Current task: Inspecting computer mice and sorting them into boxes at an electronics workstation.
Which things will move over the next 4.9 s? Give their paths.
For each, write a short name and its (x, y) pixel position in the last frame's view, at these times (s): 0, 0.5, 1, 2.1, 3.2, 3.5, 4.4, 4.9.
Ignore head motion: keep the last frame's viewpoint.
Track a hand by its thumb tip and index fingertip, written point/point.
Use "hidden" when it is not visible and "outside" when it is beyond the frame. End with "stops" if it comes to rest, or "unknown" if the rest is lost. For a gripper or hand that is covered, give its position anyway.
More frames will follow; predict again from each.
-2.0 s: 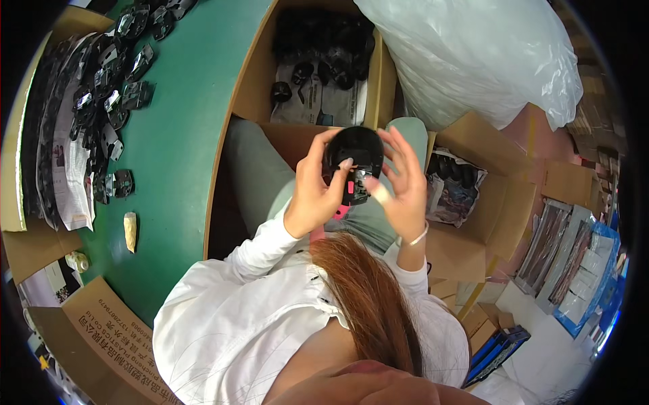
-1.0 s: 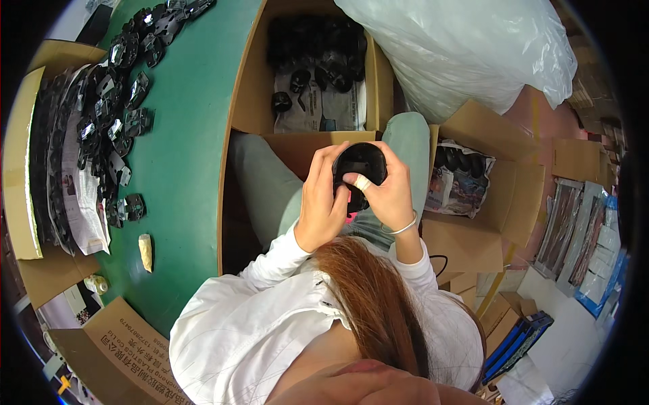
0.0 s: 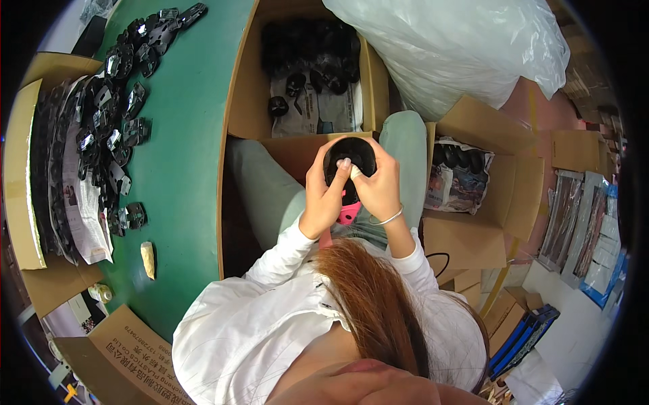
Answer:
black mouse shell: (350, 166) (349, 170) (329, 162) (443, 180) (419, 176) hidden hidden hidden
black mouse button cover: hidden hidden hidden hidden hidden hidden (177, 154) (433, 160)
left hand: (351, 165)/(347, 140) (350, 166)/(347, 144) (318, 159)/(314, 144) (427, 177)/(435, 190) (423, 186)/(429, 196) (412, 173)/(421, 181) (349, 170)/(355, 178) (294, 100)/(301, 102)
right hand: (351, 165)/(353, 145) (351, 166)/(350, 150) (344, 171)/(346, 162) (446, 186)/(450, 177) (412, 180)/(421, 168) (445, 173)/(448, 163) (199, 160)/(185, 148) (423, 165)/(433, 154)

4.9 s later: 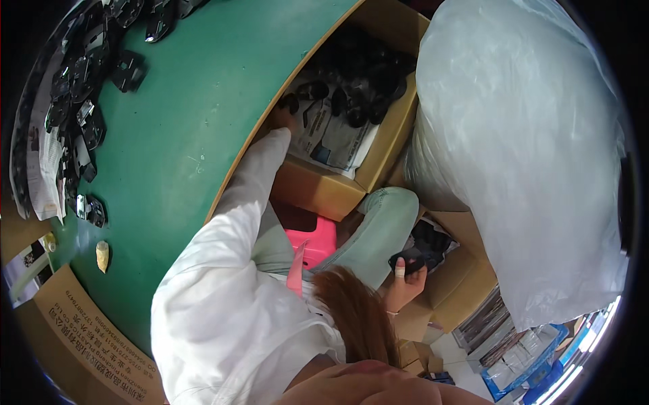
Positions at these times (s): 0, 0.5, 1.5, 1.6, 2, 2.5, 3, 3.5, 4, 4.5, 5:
black mouse shell: (287, 104) (357, 217) (349, 256) (346, 258) (347, 253) (345, 261) (355, 273) (369, 258) (357, 267) stops
black mouse button cover: (408, 261) (412, 232) (386, 286) (383, 289) (382, 280) (381, 289) (388, 280) (367, 285) (347, 290) (348, 282) hidden
left hand: (307, 110)/(312, 114) (334, 218)/(355, 206) (321, 255)/(346, 243) (321, 263)/(344, 250) (328, 248)/(349, 239) (325, 264)/(353, 237) (336, 288)/(363, 272) (339, 249)/(358, 219) (345, 262)/(363, 234) (345, 277)/(373, 245) (361, 274)/(377, 248)
right hand: (396, 261)/(410, 255) (406, 239)/(435, 221) (382, 299)/(406, 279) (375, 302)/(397, 281) (373, 296)/(399, 275) (378, 300)/(401, 284) (386, 280)/(408, 261) (355, 291)/(367, 284) (356, 289)/(380, 268) (356, 263)/(372, 252) (358, 265)/(372, 255)

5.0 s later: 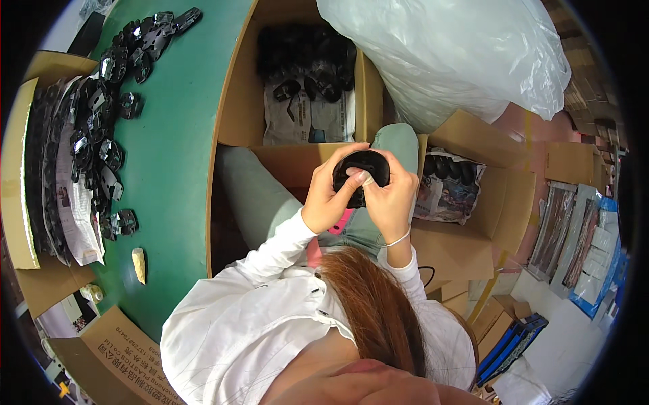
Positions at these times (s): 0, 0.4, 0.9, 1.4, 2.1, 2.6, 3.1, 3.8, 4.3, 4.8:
black mouse shell: (361, 174) (358, 175) (355, 172) (341, 162) (387, 177) (424, 189) hidden hidden hidden hidden
black mouse shell: (286, 90) (286, 90) (286, 90) (286, 90) (286, 90) (286, 90) (286, 90) (286, 90) (284, 91) (325, 107)
black mouse button cover: hidden hidden hidden hidden hidden hidden (104, 148) (375, 172) (402, 177) (382, 110)
left hand: (364, 181)/(365, 150) (359, 174)/(359, 151) (359, 171)/(358, 150) (339, 157)/(333, 139) (378, 178)/(381, 175) (197, 122)/(169, 106) (112, 152)/(104, 140) (376, 197)/(381, 187) (292, 99)/(285, 84) (303, 95)/(323, 86)
right hand: (358, 174)/(365, 159) (355, 173)/(359, 158) (352, 171)/(354, 155) (345, 166)/(348, 149) (384, 195)/(405, 164) (421, 191)/(431, 189) (420, 186)/(420, 180) (369, 186)/(376, 150) (413, 164)/(398, 157) (377, 108)/(372, 98)

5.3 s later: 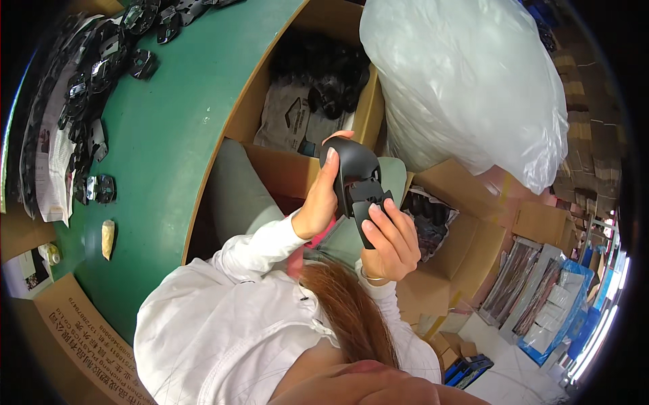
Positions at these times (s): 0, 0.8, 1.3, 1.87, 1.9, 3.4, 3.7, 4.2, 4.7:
black mouse shell: (351, 172) (347, 188) (357, 192) (352, 197) (352, 197) (338, 187) (334, 182) (342, 187) (339, 180)
black mouse button cover: (371, 213) (350, 211) (348, 215) (337, 219) (337, 220) hidden hidden hidden hidden
left hand: (328, 146)/(352, 135) (329, 165)/(334, 150) (338, 196)/(349, 153) (351, 205)/(363, 167) (353, 204)/(365, 167) (337, 179)/(336, 158) (327, 171)/(328, 159) (337, 185)/(340, 174) (332, 177)/(335, 164)
right hand: (365, 225)/(362, 224) (331, 222)/(358, 180) (356, 201)/(368, 176) (342, 195)/(357, 178) (342, 193)/(357, 177) (336, 186)/(345, 173) (344, 195)/(348, 184) (357, 194)/(360, 184) (345, 193)/(353, 181)

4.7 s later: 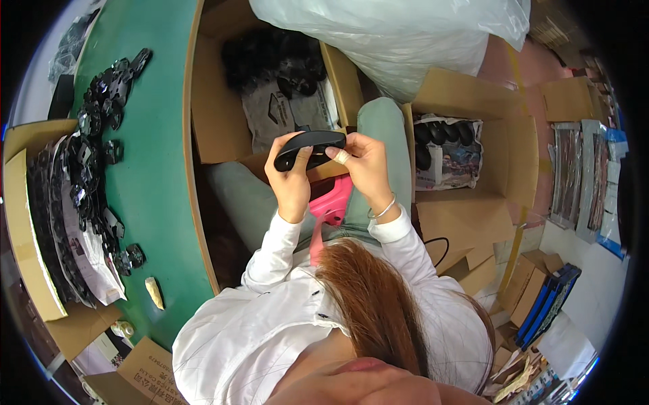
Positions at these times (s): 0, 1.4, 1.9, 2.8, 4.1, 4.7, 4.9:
black mouse shell: (309, 149) (432, 156) hidden hidden hidden hidden hidden
black mouse button cover: hidden (80, 248) (255, 186) (280, 153) (331, 145) (327, 160) (333, 171)
black mouse shell: hidden hidden hidden (281, 133) (300, 190) (291, 191) (291, 197)
left hand: (304, 149)/(300, 137) (84, 249)/(78, 246) (226, 184)/(257, 167) (276, 144)/(268, 145) (317, 202)/(293, 168) (323, 211)/(279, 163) (319, 219)/(286, 165)
right hand: (329, 157)/(332, 141) (435, 164)/(438, 151) (301, 110)/(293, 100) (285, 148)/(279, 130) (327, 172)/(345, 125) (323, 193)/(323, 171) (332, 194)/(324, 184)

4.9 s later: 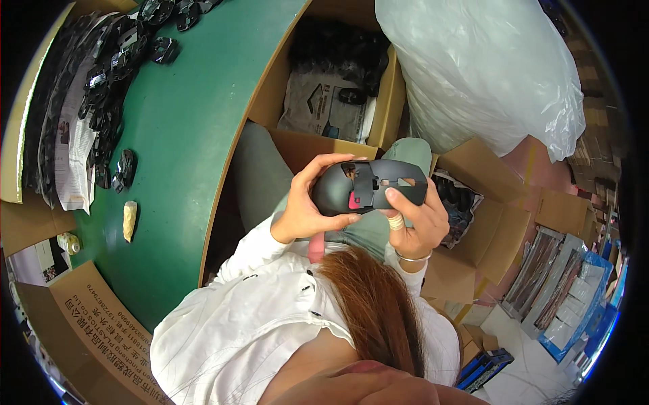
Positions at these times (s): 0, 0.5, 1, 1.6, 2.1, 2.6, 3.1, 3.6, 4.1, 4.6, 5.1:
black mouse button cover: (396, 184) (390, 197) (387, 207) (380, 199) (364, 183) hidden hidden hidden hidden hidden hidden
black mouse shell: (343, 188) (341, 200) (333, 200) (330, 199) (337, 197) (337, 167) (371, 177) (354, 185) (351, 192) (347, 190) (347, 185)
left hand: (357, 219)/(353, 158) (346, 231)/(358, 176) (346, 225)/(347, 171) (341, 216)/(343, 170) (346, 219)/(345, 167) (350, 190)/(343, 148) (348, 195)/(352, 159) (342, 191)/(348, 164) (345, 203)/(351, 173) (347, 192)/(345, 165) (349, 187)/(348, 160)
right hand: (381, 203)/(386, 192) (390, 223)/(381, 208) (375, 228)/(378, 222) (377, 213)/(411, 176) (363, 195)/(389, 158) (332, 192)/(334, 167) (366, 181)/(370, 165) (356, 189)/(365, 164) (354, 194)/(359, 171) (349, 186)/(352, 167) (342, 184)/(350, 166)

